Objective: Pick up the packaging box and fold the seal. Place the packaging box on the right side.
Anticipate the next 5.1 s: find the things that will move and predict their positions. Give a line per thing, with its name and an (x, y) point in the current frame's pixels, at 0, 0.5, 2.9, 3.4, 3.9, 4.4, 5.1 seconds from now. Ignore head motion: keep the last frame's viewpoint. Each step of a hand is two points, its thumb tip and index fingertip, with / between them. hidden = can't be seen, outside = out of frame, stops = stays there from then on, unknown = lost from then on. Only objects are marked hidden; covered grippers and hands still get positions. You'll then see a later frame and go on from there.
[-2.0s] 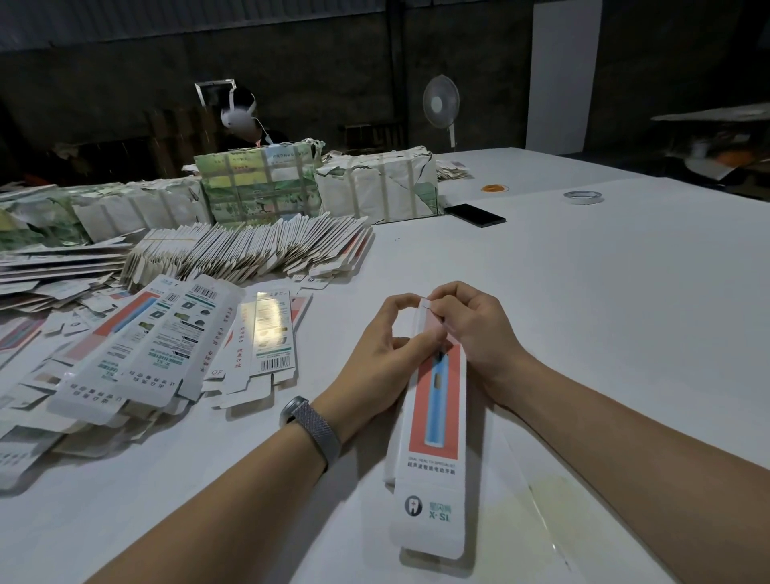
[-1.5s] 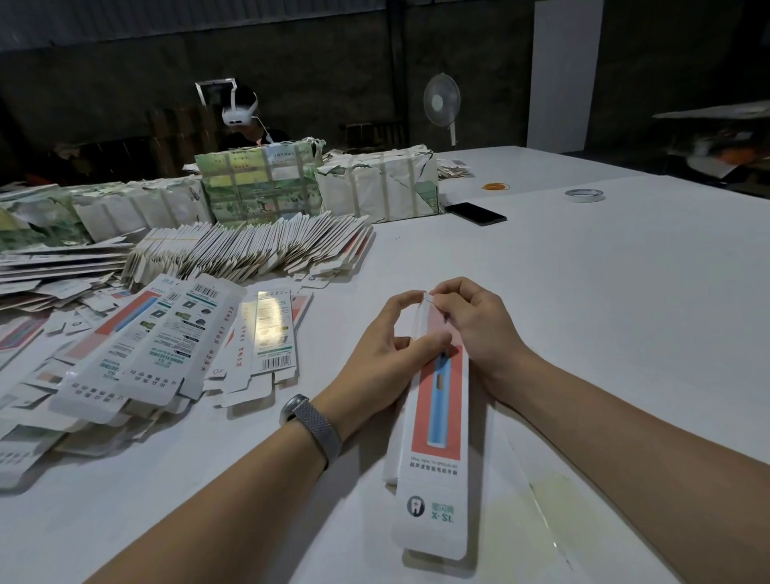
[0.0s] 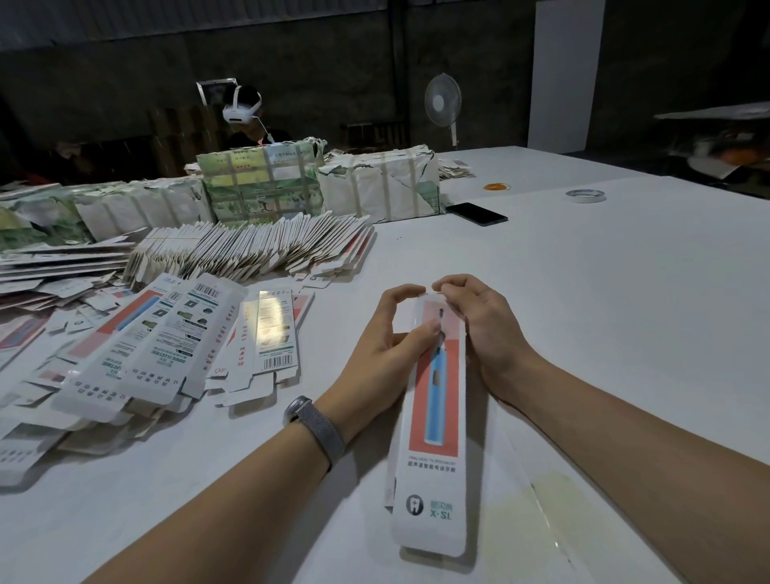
white and pink toothbrush box: (433, 421) (436, 405) outside outside hidden hidden hidden
white and pink toothbrush box: (272, 334) (272, 334) (272, 334) (272, 334) (269, 307) (271, 275) (440, 328)
left hand: (438, 321)/(428, 296) (421, 311)/(406, 292) (409, 329)/(420, 329) (390, 328)/(398, 325) (306, 335)/(302, 299) (296, 309)/(328, 276) (403, 325)/(390, 283)
right hand: (445, 282)/(435, 293) (434, 292)/(436, 292) (767, 279)/(757, 257) (421, 326)/(412, 314) (431, 331)/(417, 328) (432, 329)/(417, 326) (443, 287)/(426, 298)

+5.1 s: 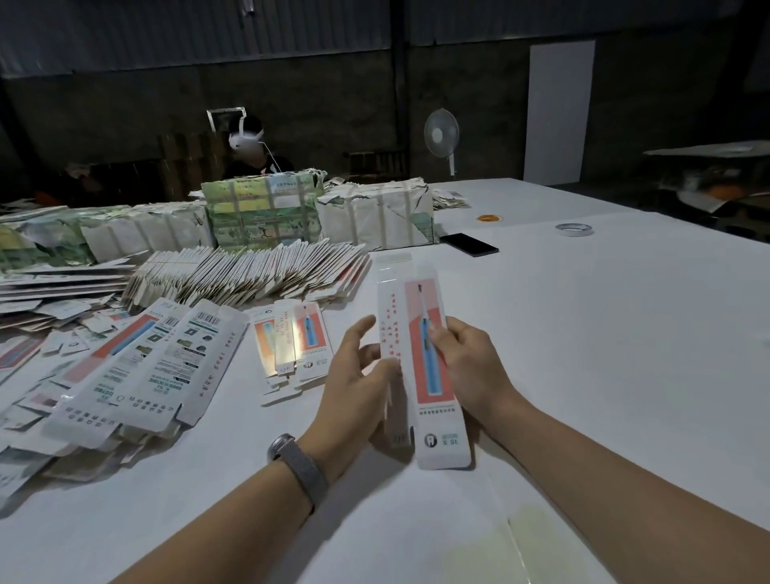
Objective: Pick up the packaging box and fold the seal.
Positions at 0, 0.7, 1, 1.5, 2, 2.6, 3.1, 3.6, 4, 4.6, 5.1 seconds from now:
white and pink toothbrush box: (421, 361) (399, 375) (402, 374) (404, 372) (398, 382) (395, 385) (407, 395) (399, 411) (403, 411) (405, 425) (406, 429)
left hand: (389, 356)/(378, 314) (389, 332)/(386, 336) (393, 330)/(385, 337) (396, 327)/(386, 332) (387, 327)/(393, 331) (379, 326)/(401, 336) (399, 337)/(417, 347) (369, 319)/(364, 303) (372, 321)/(368, 308) (384, 330)/(385, 321) (391, 331)/(395, 319)
right hand: (428, 319)/(412, 329) (421, 321)/(390, 323) (423, 325)/(393, 326) (416, 322)/(388, 323) (407, 329)/(391, 332) (407, 330)/(406, 335) (419, 320)/(423, 306) (399, 333)/(395, 313) (402, 331)/(402, 307) (408, 333)/(403, 318) (413, 333)/(410, 331)

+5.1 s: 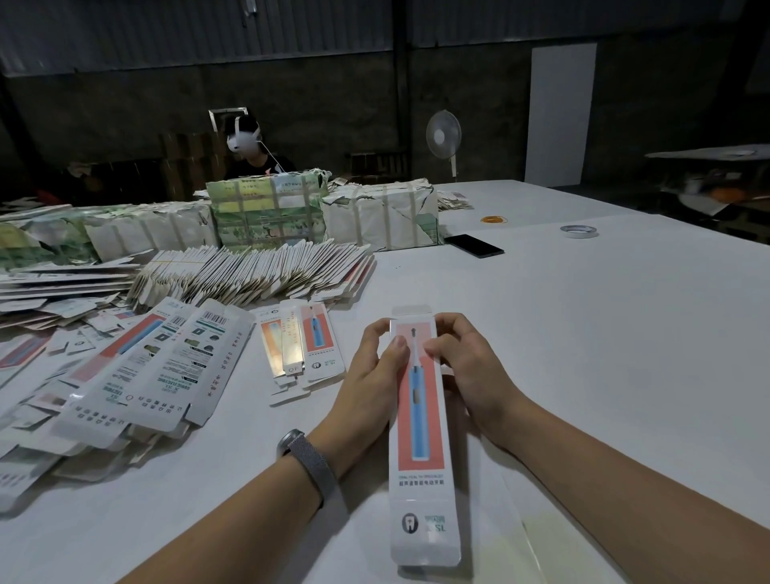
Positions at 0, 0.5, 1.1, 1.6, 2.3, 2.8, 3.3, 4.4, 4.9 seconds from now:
white and pink toothbrush box: (420, 431) (421, 431) (422, 437) (426, 448) (430, 450) (431, 452) (431, 452) (424, 446) (421, 438)
left hand: (401, 332)/(405, 320) (401, 332)/(394, 317) (407, 337)/(404, 326) (421, 346)/(419, 338) (427, 347)/(423, 338) (433, 351)/(427, 336) (436, 356)/(426, 325) (418, 342)/(417, 327) (407, 338)/(404, 325)
right hand: (423, 334)/(420, 332) (428, 336)/(429, 316) (425, 337)/(421, 318) (429, 326)/(428, 343) (428, 329)/(426, 344) (431, 327)/(424, 339) (436, 323)/(428, 334) (437, 329)/(427, 330) (429, 329)/(432, 330)

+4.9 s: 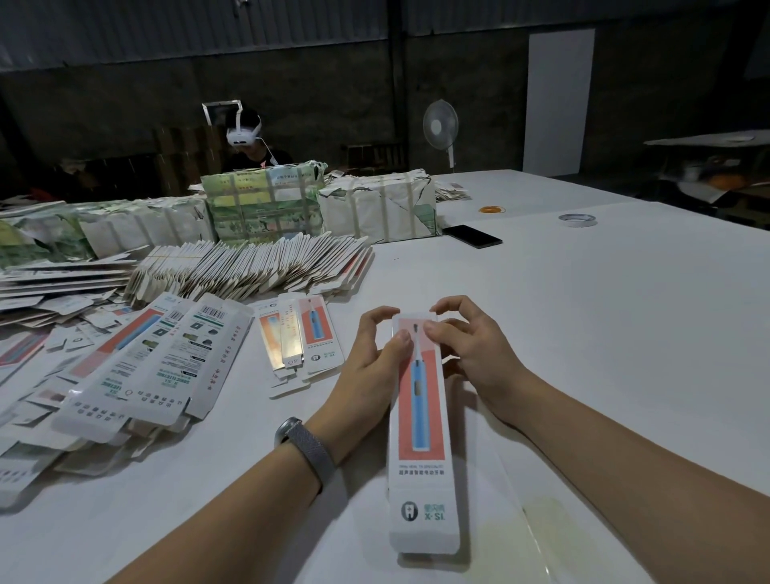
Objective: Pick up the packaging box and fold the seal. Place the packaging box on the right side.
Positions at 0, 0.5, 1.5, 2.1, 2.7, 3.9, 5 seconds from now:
white and pink toothbrush box: (421, 427) (424, 426) (438, 382) (728, 308) outside hidden hidden
white and pink toothbrush box: (309, 330) (309, 330) (309, 330) (309, 330) (309, 330) (307, 318) (433, 330)
left hand: (406, 329)/(402, 315) (410, 326)/(402, 310) (412, 329)/(377, 314) (393, 331)/(392, 316) (395, 354)/(412, 358) (344, 347)/(333, 333) (412, 352)/(417, 348)
right hand: (427, 319)/(431, 320) (429, 312)/(433, 321) (409, 348)/(419, 341) (711, 329)/(723, 290) outside (415, 352)/(405, 349) (417, 314)/(412, 348)

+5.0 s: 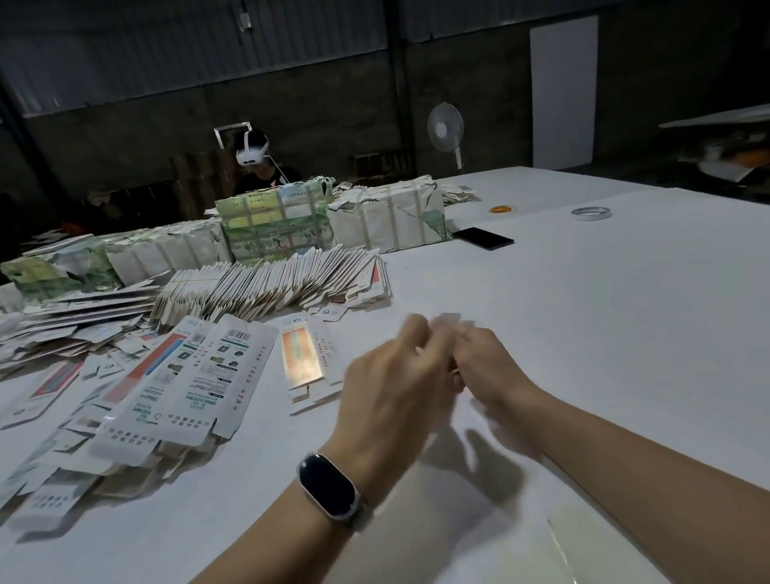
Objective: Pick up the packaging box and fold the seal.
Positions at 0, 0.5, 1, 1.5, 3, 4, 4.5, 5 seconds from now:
white and pink toothbrush box: (448, 337) (432, 346) (444, 374) (438, 379) (422, 395) (425, 411) (437, 426) (443, 426)
left hand: (424, 364)/(430, 359) (421, 333)/(396, 310) (410, 340)/(425, 340) (420, 331)/(421, 340) (387, 324)/(413, 337) (384, 328)/(400, 313) (402, 335)/(424, 327) (414, 342)/(431, 325)
right hand: (429, 324)/(426, 358) (436, 331)/(429, 326) (458, 307)/(425, 321) (445, 317)/(417, 322) (422, 331)/(423, 328) (421, 333)/(416, 340) (429, 329)/(418, 311) (436, 333)/(421, 329)

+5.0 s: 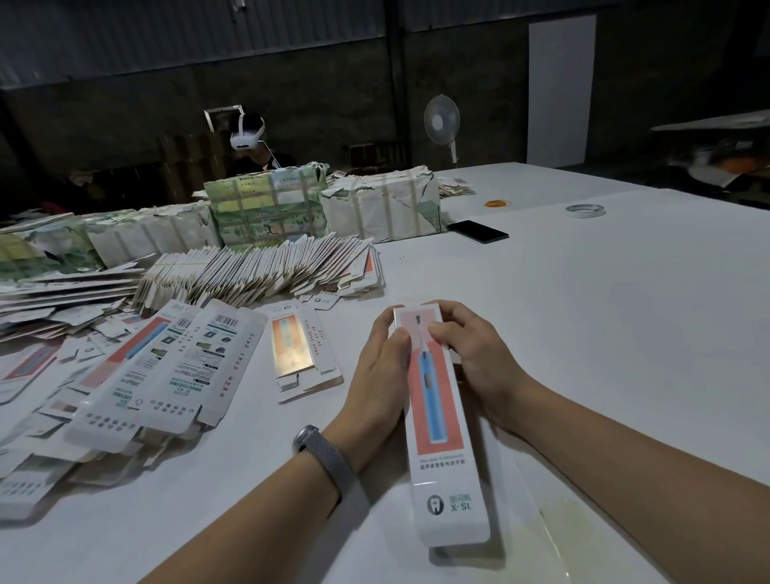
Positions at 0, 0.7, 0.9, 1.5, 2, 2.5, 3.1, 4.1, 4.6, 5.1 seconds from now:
white and pink toothbrush box: (434, 418) (432, 418) (431, 420) (436, 422) (437, 434) (442, 440) (440, 442) (436, 439) (431, 425) (431, 424)
left hand: (408, 331)/(426, 314) (405, 323)/(401, 304) (405, 326)/(408, 307) (408, 325)/(411, 309) (417, 329)/(424, 313) (430, 335)/(437, 321) (431, 339)/(430, 307) (427, 331)/(427, 308) (412, 330)/(413, 310) (409, 326)/(410, 308)
right hand: (431, 322)/(416, 319) (430, 319)/(440, 296) (431, 319)/(437, 300) (434, 320)/(434, 313) (435, 307)/(436, 322) (438, 318)/(431, 326) (436, 313)/(431, 324) (447, 310)/(435, 313) (436, 309)/(440, 311) (435, 309)/(441, 317)

